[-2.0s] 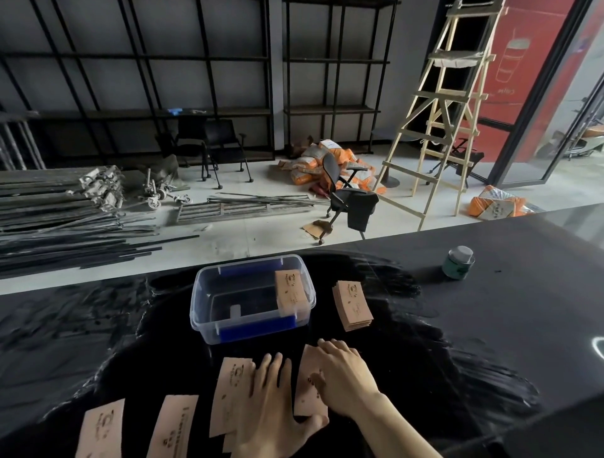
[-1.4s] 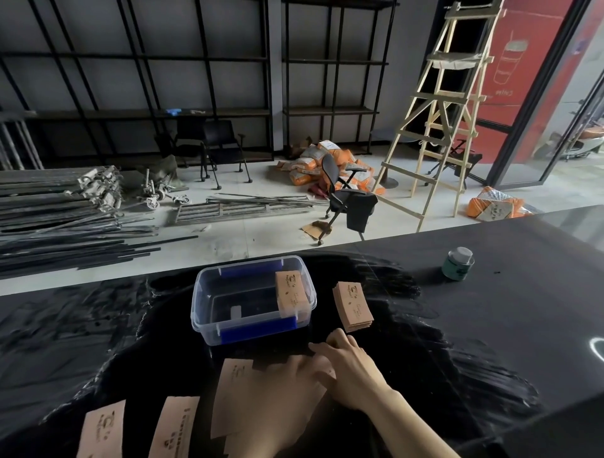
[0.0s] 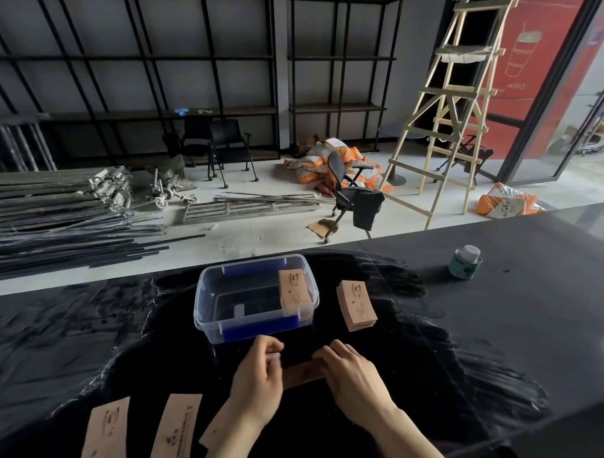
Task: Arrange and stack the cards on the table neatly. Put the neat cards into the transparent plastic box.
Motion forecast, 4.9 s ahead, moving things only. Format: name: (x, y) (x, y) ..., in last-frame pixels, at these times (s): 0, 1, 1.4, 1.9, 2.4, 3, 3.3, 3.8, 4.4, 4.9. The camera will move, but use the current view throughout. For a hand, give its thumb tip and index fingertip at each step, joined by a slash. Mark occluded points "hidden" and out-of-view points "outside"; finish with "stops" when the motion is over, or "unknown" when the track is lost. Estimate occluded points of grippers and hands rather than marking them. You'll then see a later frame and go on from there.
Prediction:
brown printed card: (302, 374) (304, 364) (273, 367) (220, 392) (216, 393) (180, 408) (179, 409) (199, 393) (286, 340) (359, 295)
brown printed card: (107, 430) (107, 430) (107, 430) (107, 430) (107, 430) (102, 427) (150, 392) hidden hidden hidden
left hand: (275, 359)/(284, 349) (291, 354)/(307, 337) (222, 362)/(218, 346) (198, 421)/(172, 390) (214, 379)/(231, 360) (123, 437)/(91, 412) (135, 404)/(147, 378) (214, 397)/(210, 370) (284, 361)/(280, 349) (358, 310)/(341, 303)
right hand: (320, 366)/(311, 356) (317, 365)/(314, 322) (297, 364)/(293, 351) (253, 381)/(247, 367) (238, 391)/(226, 351) (221, 394)/(209, 379) (218, 393)/(205, 374) (219, 389)/(221, 372) (291, 364)/(300, 341) (362, 304)/(367, 299)

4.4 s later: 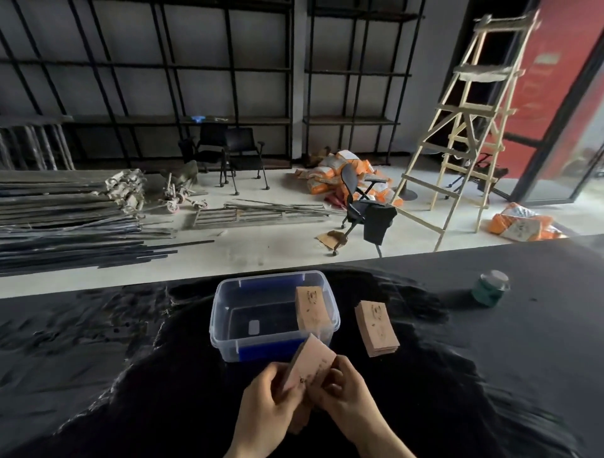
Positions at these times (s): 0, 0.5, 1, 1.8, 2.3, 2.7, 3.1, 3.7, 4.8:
brown printed card: (308, 368) (377, 324) hidden hidden hidden hidden hidden hidden hidden
stack of brown cards: (377, 328) (377, 328) (371, 327) (382, 343) (278, 375) (282, 382) (279, 376) (278, 381) (267, 390)
left hand: (302, 389)/(298, 376) (378, 335)/(360, 326) (370, 317)/(346, 312) (387, 354)/(377, 326) (276, 405)/(278, 366) (251, 350)/(278, 358) (245, 351)/(275, 360) (256, 365)/(273, 371) (257, 417)/(257, 380)
right hand: (309, 392)/(318, 367) (383, 329)/(388, 324) (379, 314)/(385, 308) (394, 356)/(385, 332) (293, 396)/(282, 356) (321, 344)/(281, 352) (313, 338)/(277, 367) (307, 345)/(274, 364) (318, 336)/(291, 345)

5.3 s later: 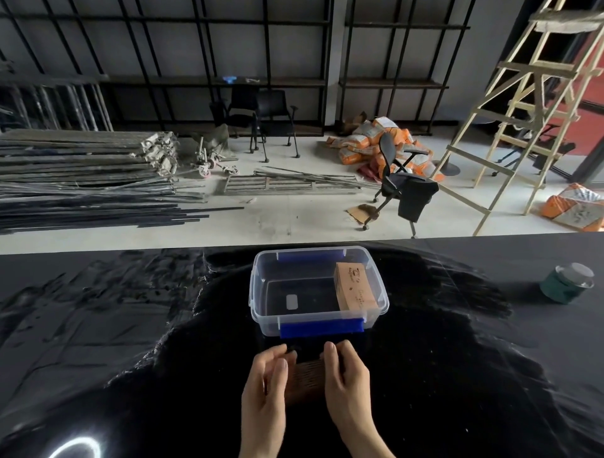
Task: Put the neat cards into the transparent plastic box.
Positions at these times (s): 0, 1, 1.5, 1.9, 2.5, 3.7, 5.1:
stack of brown cards: (305, 380) (306, 376) (311, 381) (313, 367) (308, 335) (307, 304) (327, 327)
transparent plastic box with blue clips: (318, 292) (318, 292) (318, 292) (318, 292) (318, 292) (313, 330) (316, 325)
left hand: (286, 359)/(290, 351) (272, 354)/(289, 352) (320, 399)/(327, 350) (312, 387)/(313, 348) (313, 340)/(302, 328) (314, 296)/(301, 297) (332, 311)/(310, 312)
right hand: (327, 346)/(323, 364) (330, 350)/(325, 368) (330, 348)/(329, 370) (323, 353)/(334, 336) (316, 340)/(316, 325) (346, 362)/(348, 321) (383, 332)/(402, 301)

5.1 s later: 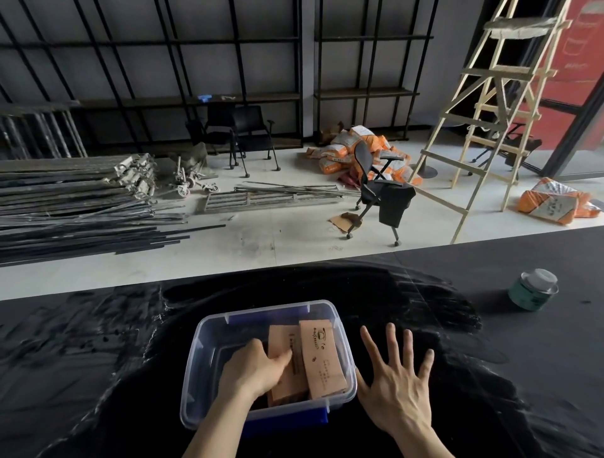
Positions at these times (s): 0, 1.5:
left hand: (290, 346)/(269, 347) (290, 347)/(271, 324)

